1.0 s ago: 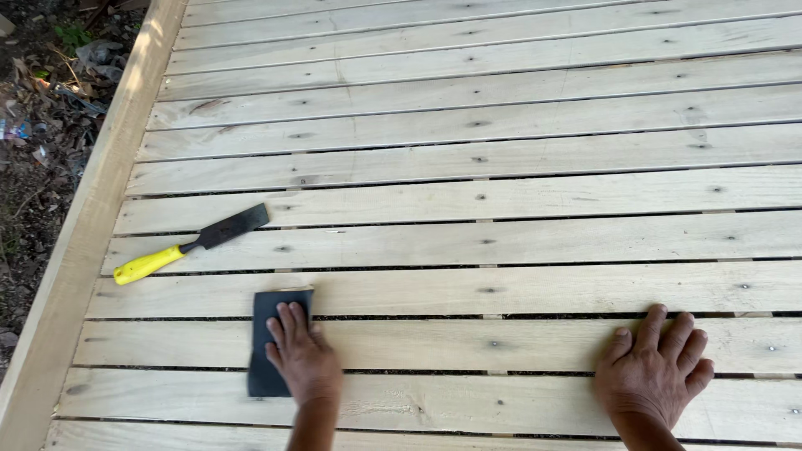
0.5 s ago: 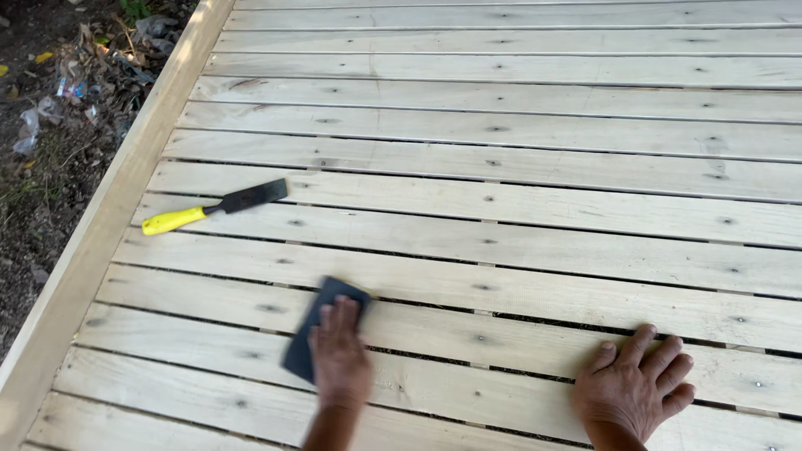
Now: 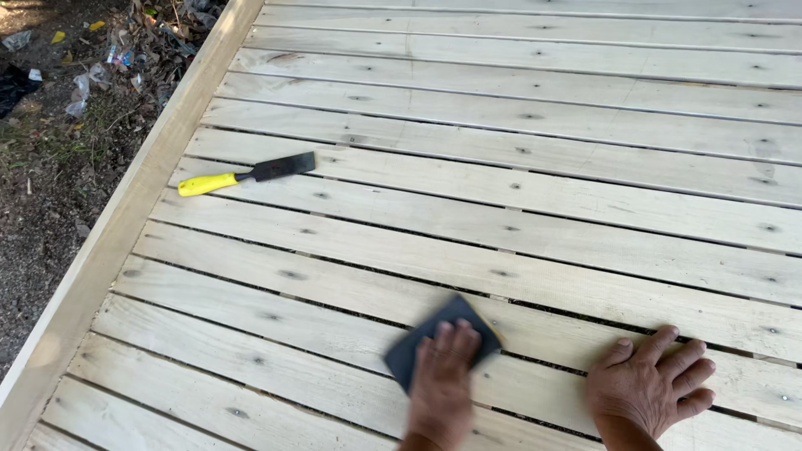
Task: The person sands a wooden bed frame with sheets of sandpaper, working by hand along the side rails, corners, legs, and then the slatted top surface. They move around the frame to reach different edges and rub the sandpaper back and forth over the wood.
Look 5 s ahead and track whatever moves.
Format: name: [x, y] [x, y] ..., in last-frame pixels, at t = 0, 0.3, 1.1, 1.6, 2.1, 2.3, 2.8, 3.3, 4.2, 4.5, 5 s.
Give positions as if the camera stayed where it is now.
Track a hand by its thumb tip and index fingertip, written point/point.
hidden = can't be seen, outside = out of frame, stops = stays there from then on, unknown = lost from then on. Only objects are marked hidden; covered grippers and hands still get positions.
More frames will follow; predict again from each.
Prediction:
dark gray sandpaper sheet: [441, 347] [358, 367] [355, 305] [364, 304] [327, 310] [332, 379] [332, 377] [336, 369] [373, 389] [368, 317] [390, 336]
left hand: [460, 368]/[468, 332] [393, 369]/[379, 332] [388, 312]/[379, 286] [393, 315]/[385, 284] [357, 313]/[347, 285] [358, 389]/[353, 350] [355, 386]/[352, 348] [361, 383]/[357, 346] [396, 402]/[397, 359] [390, 334]/[389, 291] [421, 353]/[414, 315]
right hand: [624, 341]/[673, 329] [627, 339]/[678, 327] [500, 361]/[537, 333] stops

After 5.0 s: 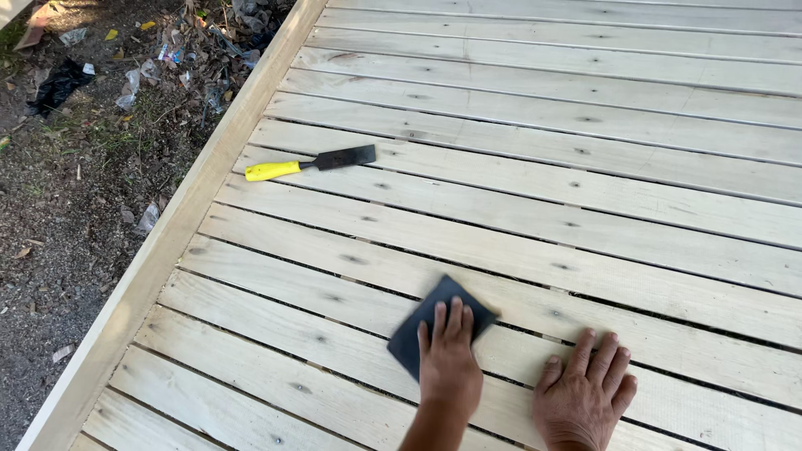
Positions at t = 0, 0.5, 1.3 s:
dark gray sandpaper sheet: [441, 328] [462, 329] [349, 331]
left hand: [473, 346]/[465, 308] [486, 351]/[483, 307] [367, 346]/[375, 309]

